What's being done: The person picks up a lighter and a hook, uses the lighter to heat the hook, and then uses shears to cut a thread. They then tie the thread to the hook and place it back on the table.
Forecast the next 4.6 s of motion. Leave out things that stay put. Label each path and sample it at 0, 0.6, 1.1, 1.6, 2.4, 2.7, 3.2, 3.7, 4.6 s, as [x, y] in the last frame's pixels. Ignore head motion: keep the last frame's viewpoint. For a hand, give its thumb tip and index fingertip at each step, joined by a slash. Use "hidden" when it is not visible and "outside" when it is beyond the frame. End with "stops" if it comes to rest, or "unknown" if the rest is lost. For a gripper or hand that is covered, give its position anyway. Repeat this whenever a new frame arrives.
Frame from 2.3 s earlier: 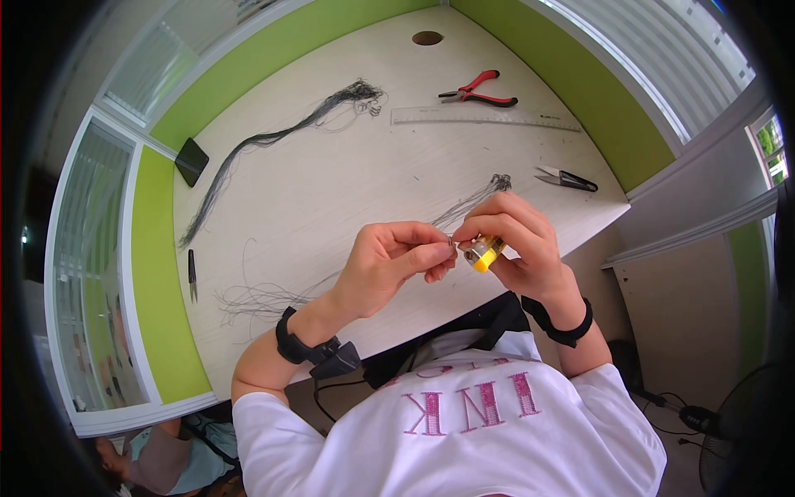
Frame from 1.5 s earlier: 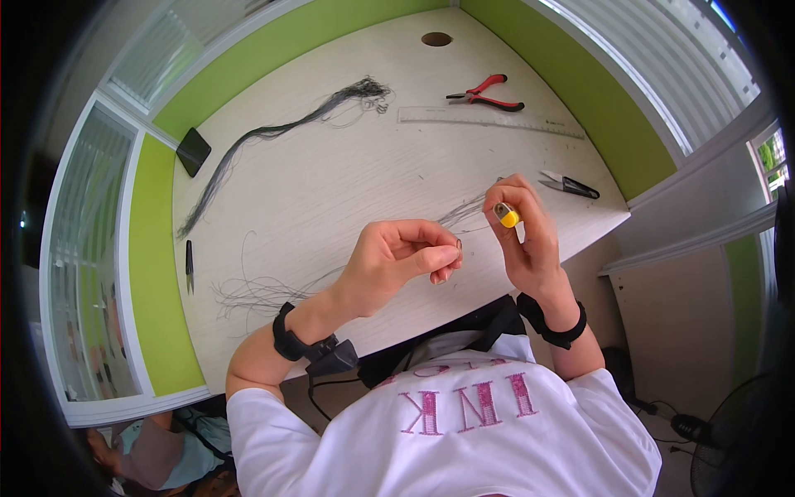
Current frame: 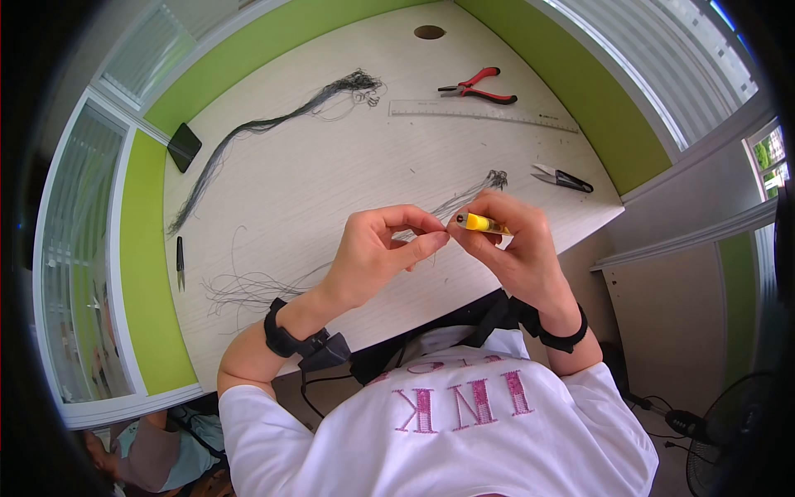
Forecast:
yellow lighter: [482, 225] [494, 214] [495, 209] [490, 216] [479, 224] [474, 229] [476, 226] [467, 252] [480, 242]
left hand: [436, 239]/[442, 232] [434, 233]/[442, 228] [431, 228]/[439, 230] [433, 235]/[439, 227] [430, 236]/[428, 229] stops
right hand: [462, 234]/[463, 225] [464, 221]/[472, 225] [467, 220]/[464, 218] [461, 226]/[466, 224] [452, 234]/[450, 222] [451, 237]/[453, 227] [454, 236]/[453, 227] [449, 246]/[453, 224] [455, 239]/[458, 219]

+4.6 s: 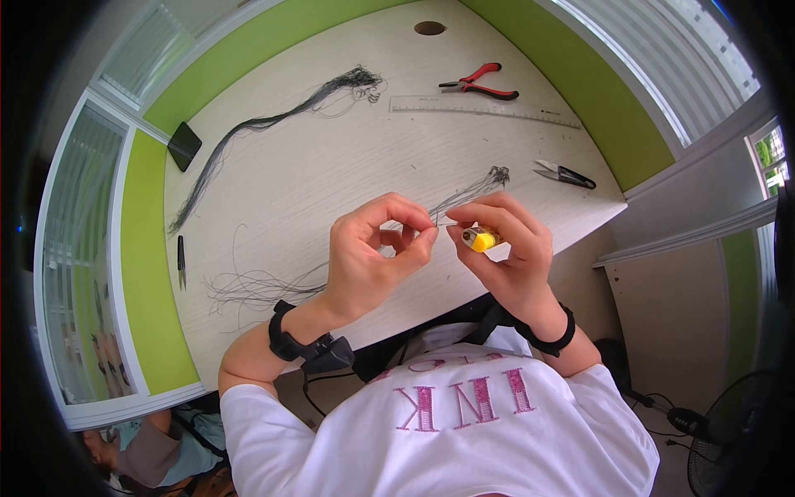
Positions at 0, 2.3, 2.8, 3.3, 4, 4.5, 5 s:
yellow lighter: [482, 239] [458, 245] [483, 243] [476, 234] [459, 250] [483, 235] [466, 258]
fishing hook with thread: [437, 220] [438, 225] [437, 228] [430, 215] [435, 225] [408, 196] [431, 216]
left hand: [426, 235]/[427, 229] [429, 239]/[428, 235] [429, 239]/[428, 235] [421, 230]/[420, 225] [431, 241]/[426, 234] [407, 214]/[399, 209] [423, 230]/[419, 226]
right hand: [457, 236]/[460, 215] [466, 210]/[466, 265] [445, 242]/[453, 220] [451, 238]/[455, 220] [433, 243]/[451, 229] [451, 245]/[465, 241] [450, 234]/[451, 213]

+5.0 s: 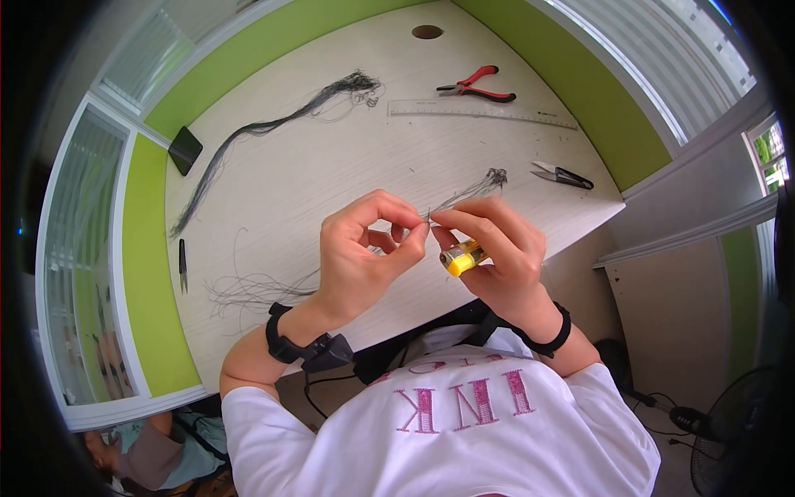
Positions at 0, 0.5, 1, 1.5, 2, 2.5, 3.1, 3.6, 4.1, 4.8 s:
yellow lighter: [463, 258] [476, 237] [489, 242] [473, 240] [499, 224] [492, 225] [486, 223] [479, 226] [478, 230] [518, 162]
fishing hook with thread: [429, 217] [438, 230] [433, 219] [436, 228] [442, 225] [446, 229] [450, 233] [447, 232] [447, 235] [501, 176]
left hand: [421, 231]/[416, 228] [429, 244]/[427, 237] [425, 233]/[423, 232] [427, 240]/[425, 236] [427, 243]/[428, 240] [435, 244]/[434, 239] [434, 247]/[437, 239] [432, 243]/[436, 237] [431, 242]/[435, 236] [289, 285]/[292, 283]
right hand: [447, 235]/[448, 215] [442, 247]/[453, 237] [460, 238]/[459, 219] [449, 238]/[450, 226] [459, 226]/[460, 218] [467, 224]/[463, 213] [463, 236]/[463, 223] [462, 241]/[461, 225] [465, 242]/[462, 228] [509, 172]/[524, 184]

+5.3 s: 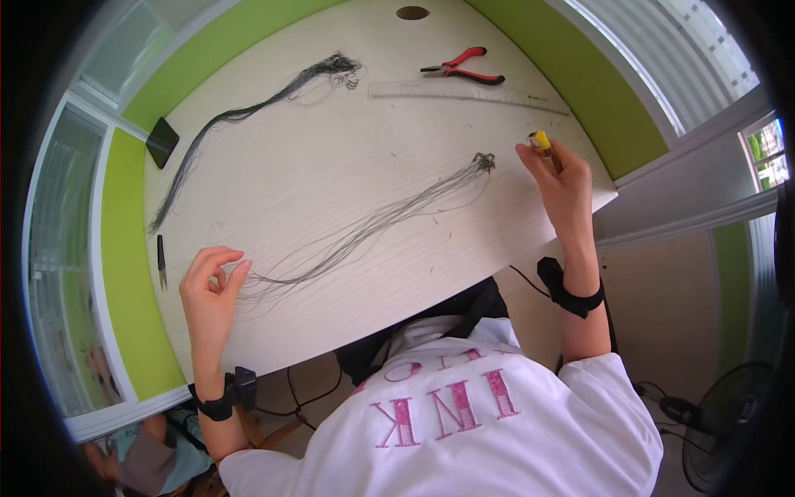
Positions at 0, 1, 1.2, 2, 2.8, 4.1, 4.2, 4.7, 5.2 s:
yellow lighter: [542, 144] [586, 166] [582, 169] [587, 173] [505, 153] [512, 197] [503, 204] [489, 197] [478, 185]
fishing hook with thread: hidden hidden hidden hidden [418, 128] [458, 214] [451, 218] [437, 210] [429, 205]
left hand: [247, 267]/[243, 262] [202, 198]/[205, 192] [277, 108]/[277, 106] [298, 91]/[290, 92] [406, 129]/[390, 115] [380, 230]/[387, 219] [426, 236]/[437, 225] [426, 222]/[432, 214] [419, 216]/[425, 211]
right hand: [522, 149]/[534, 162] [568, 163]/[570, 176] [564, 166]/[572, 181] [569, 175]/[578, 186] [463, 163]/[472, 165] [468, 217]/[465, 212] [462, 220]/[459, 217] [448, 214]/[447, 215] [442, 205]/[445, 207]

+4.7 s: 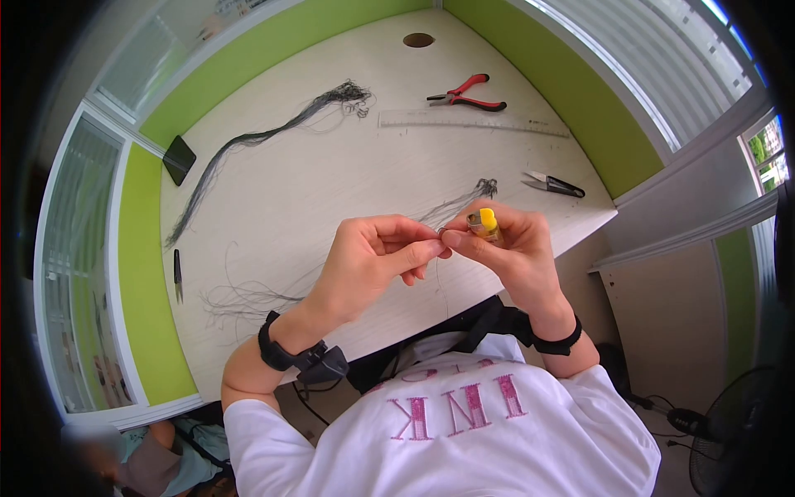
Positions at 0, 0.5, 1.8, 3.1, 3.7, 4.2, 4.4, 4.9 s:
yellow lighter: [484, 224] [477, 215] [491, 211] [541, 226] stops
black thread shears with silver blades: [554, 184] [554, 184] [554, 184] [553, 174] [438, 253] stops
fishing hook with thread: [441, 235] [434, 230] [422, 219] [410, 223] [397, 234] [402, 238] stops
left hand: [431, 245]/[437, 238] [424, 241]/[430, 235] [414, 232]/[420, 227] [406, 241]/[400, 240] [397, 250]/[385, 252] [398, 257]/[388, 255] stops
right hand: [451, 238]/[450, 239] [446, 230]/[448, 232] [461, 219]/[472, 220] [553, 186]/[558, 173] [435, 260]/[427, 256] [431, 256]/[429, 249] [427, 258]/[425, 256] [433, 254]/[423, 262]

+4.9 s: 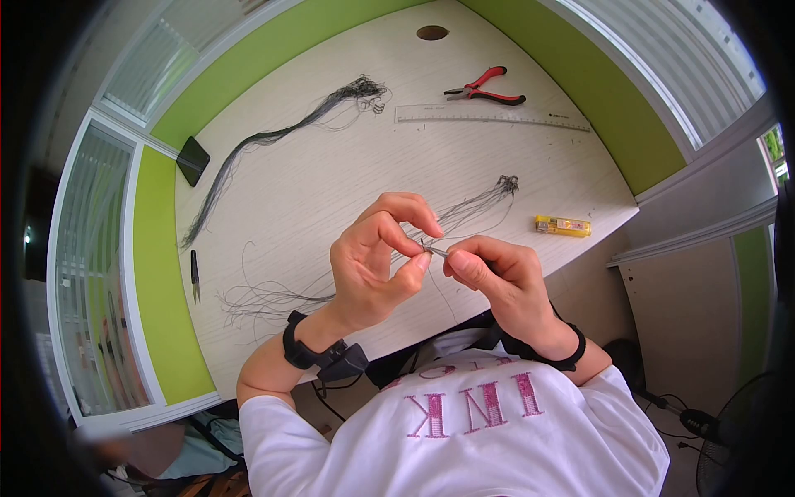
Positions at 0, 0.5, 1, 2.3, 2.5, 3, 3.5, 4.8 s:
black thread shears with silver blades: [452, 256] [453, 258] [455, 260] [460, 274] [487, 253] [515, 256] [509, 250] [581, 163]
fishing hook with thread: [422, 245] [432, 248] [434, 250] [439, 258] [450, 270] [456, 257] [456, 248] [502, 217]
left hand: [423, 259]/[411, 260] [429, 261]/[420, 263] [430, 263]/[421, 265] [432, 269]/[425, 267] [440, 278]/[434, 276] [452, 272]/[450, 263] [450, 263]/[448, 253] [495, 228]/[495, 223]

